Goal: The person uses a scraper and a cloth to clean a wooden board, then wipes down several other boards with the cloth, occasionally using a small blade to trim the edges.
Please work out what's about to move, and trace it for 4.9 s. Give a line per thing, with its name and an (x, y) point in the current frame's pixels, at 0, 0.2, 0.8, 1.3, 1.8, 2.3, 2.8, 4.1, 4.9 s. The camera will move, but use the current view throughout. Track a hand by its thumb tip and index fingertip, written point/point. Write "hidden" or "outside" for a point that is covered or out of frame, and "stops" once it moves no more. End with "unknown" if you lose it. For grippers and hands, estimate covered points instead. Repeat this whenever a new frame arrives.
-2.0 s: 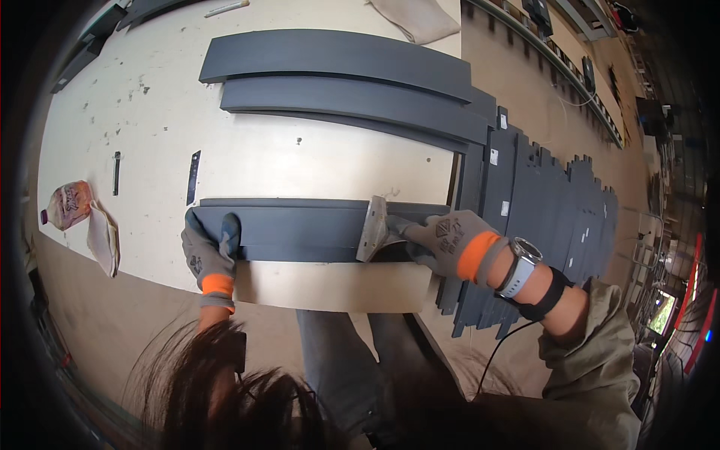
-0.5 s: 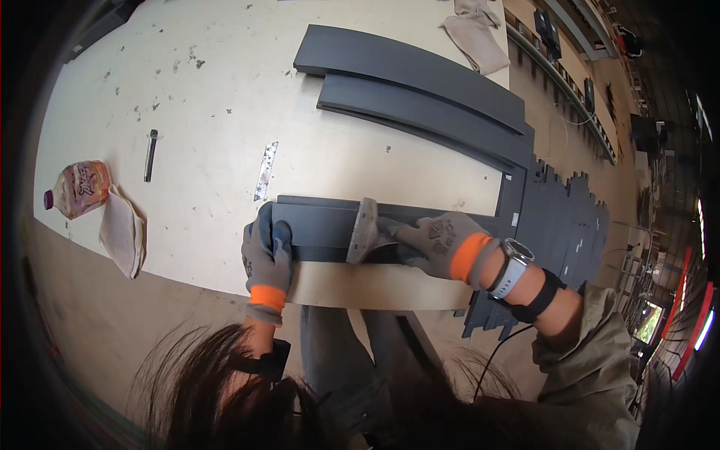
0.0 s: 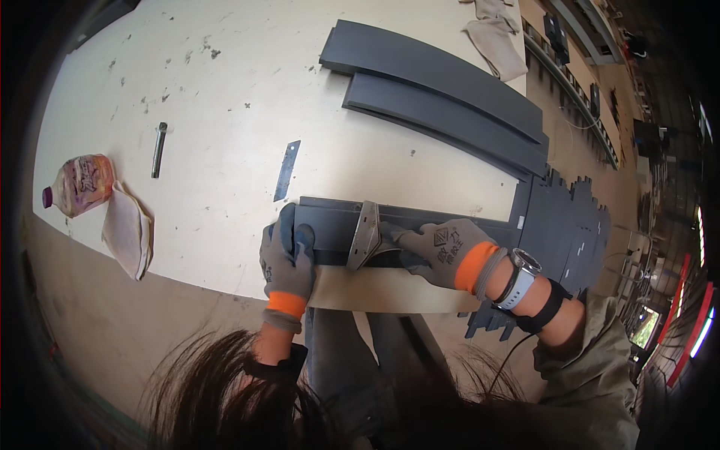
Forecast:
yellow-handled metal scraper: (396, 237) (378, 231) (363, 231) (321, 218) (491, 283) (478, 286) (482, 263) (414, 174) (379, 141)
folded pale pink cloth: (128, 231) (128, 231) (128, 231) (128, 231) (128, 231) (128, 231) (128, 231) (128, 231) (131, 258)
long dark gray board: (411, 231) (412, 231) (406, 234) (410, 230) (424, 231) (427, 230) (421, 230) (411, 226) (411, 226)
left hand: (300, 232)/(290, 207) (298, 225)/(293, 205) (291, 225)/(287, 208) (274, 216)/(278, 197) (437, 260)/(445, 203) (452, 262)/(451, 204) (450, 265)/(450, 206) (193, 236)/(165, 230) (126, 237)/(137, 223)
right hand: (412, 269)/(395, 234) (394, 257)/(376, 225) (387, 255)/(376, 236) (337, 249)/(332, 222) (483, 301)/(499, 280) (481, 304)/(489, 281) (483, 285)/(495, 255) (425, 199)/(426, 162) (372, 255)/(380, 221)

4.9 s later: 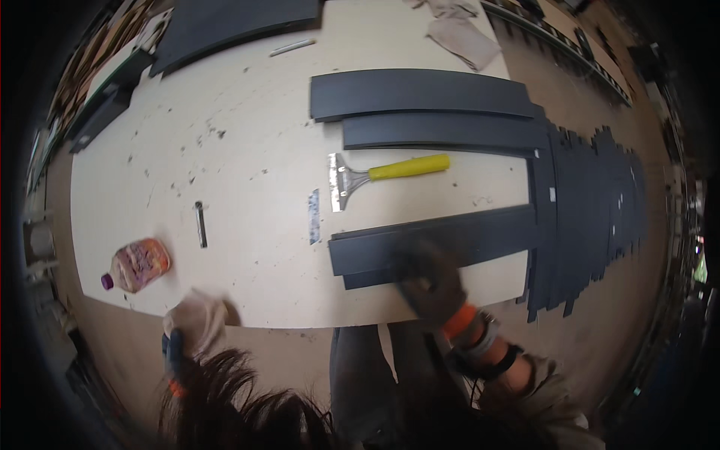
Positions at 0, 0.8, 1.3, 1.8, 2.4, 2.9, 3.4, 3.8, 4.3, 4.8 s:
folded pale pink cloth: (197, 322) (455, 298) (401, 241) (367, 251) (384, 257) (345, 260) (485, 241) (526, 221) (494, 222) (445, 218)
long dark gray board: (439, 238) (439, 238) (424, 235) (420, 238) (429, 233) (430, 242) (423, 242) (429, 233) (441, 236) (441, 236)
left hand: (189, 306)/(196, 293) (399, 303)/(386, 281) (334, 256)/(309, 246) (328, 260)/(310, 248) (331, 256)/(315, 247) (288, 254)/(331, 258) (334, 259)/(318, 250) (330, 261)/(325, 244) (294, 270)/(275, 261) (312, 226)/(287, 218)
right hand: (397, 273)/(396, 242) (516, 284)/(482, 269) (381, 265)/(384, 228) (348, 283)/(352, 248) (371, 284)/(381, 252) (315, 292)/(319, 258) (449, 259)/(467, 240) (505, 215)/(520, 202) (485, 251)/(506, 225) (422, 255)/(433, 219)

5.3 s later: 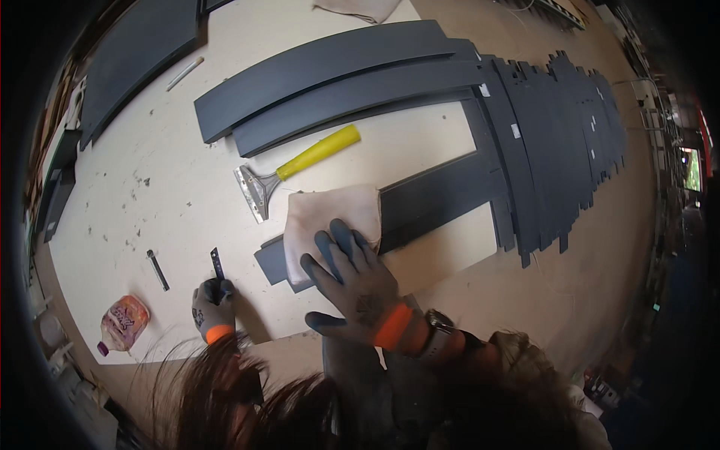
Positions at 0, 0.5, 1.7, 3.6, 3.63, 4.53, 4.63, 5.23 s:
folded pale pink cloth: (331, 231) (335, 232) (335, 232) (348, 224) stops
small utility knife blade: (218, 271) (259, 314) (455, 258) (449, 225) (449, 224) (445, 231) stops
left hand: (225, 284)/(220, 284) (273, 328)/(260, 321) (337, 286)/(342, 263) (339, 230)/(318, 198) stops
right hand: (313, 317)/(313, 255) (360, 353)/(356, 331) (434, 260)/(404, 241) (438, 227)/(430, 224) (438, 225)/(429, 223) (421, 233)/(426, 226) (423, 234)/(429, 226) (429, 233)/(428, 226)

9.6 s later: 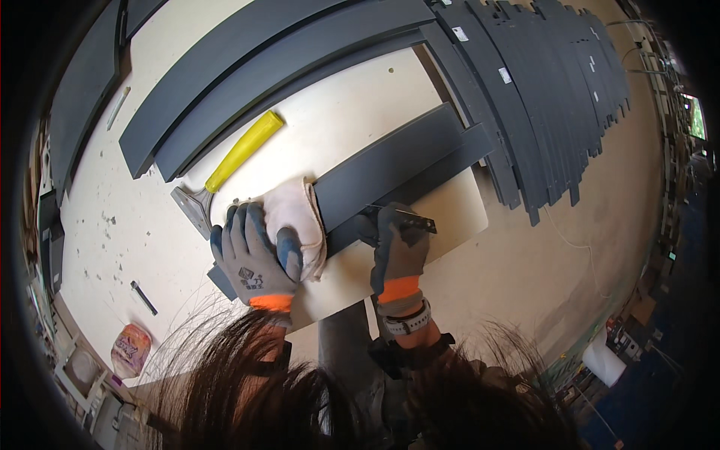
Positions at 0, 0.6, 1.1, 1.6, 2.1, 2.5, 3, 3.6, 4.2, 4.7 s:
small utility knife blade: (405, 216) (407, 218) (407, 220) (404, 219) (404, 218) (404, 219) (396, 221) (401, 227) (396, 218) (392, 223)
right hand: (382, 219)/(388, 207) (394, 212)/(387, 211) (394, 210)/(390, 206) (394, 212)/(393, 208) (393, 211)/(388, 208) (390, 214)/(389, 210) (377, 215)/(377, 210) (388, 221)/(386, 216) (379, 216)/(380, 211) (379, 218)/(371, 216)

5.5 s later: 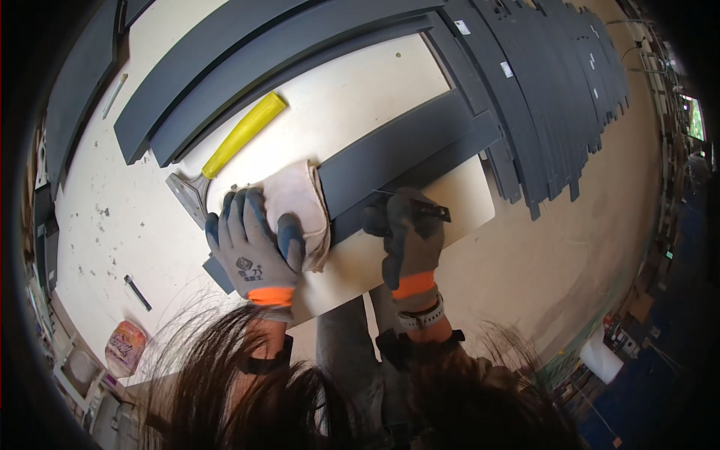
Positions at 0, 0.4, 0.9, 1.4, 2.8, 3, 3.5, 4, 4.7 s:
folded pale pink cloth: (288, 211) (284, 214) (286, 212) (267, 223) (451, 115) (480, 102) (518, 162) (437, 126) (413, 138)
small utility knife blade: (415, 204) (402, 206) (428, 204) (306, 248) (164, 313) (164, 313) (164, 313) (164, 313) hidden
long dark gray board: (336, 178) (336, 178) (336, 178) (336, 178) (343, 186) (347, 180) (321, 188) (276, 169) (258, 39)
left hand: (287, 223)/(253, 191) (282, 222)/(248, 194) (282, 219)/(251, 193) (247, 293)/(252, 265) (272, 282)/(214, 257) (264, 278)/(211, 250) (260, 288)/(213, 242) (276, 291)/(226, 269) (195, 119)/(159, 67)
right hand: (401, 205)/(407, 199) (384, 212)/(393, 202) (415, 198)/(414, 191) (281, 279)/(286, 281) (413, 157)/(439, 104) (485, 98)/(481, 107) (562, 158)/(538, 135) (394, 160)/(421, 113) (376, 183)/(383, 135)

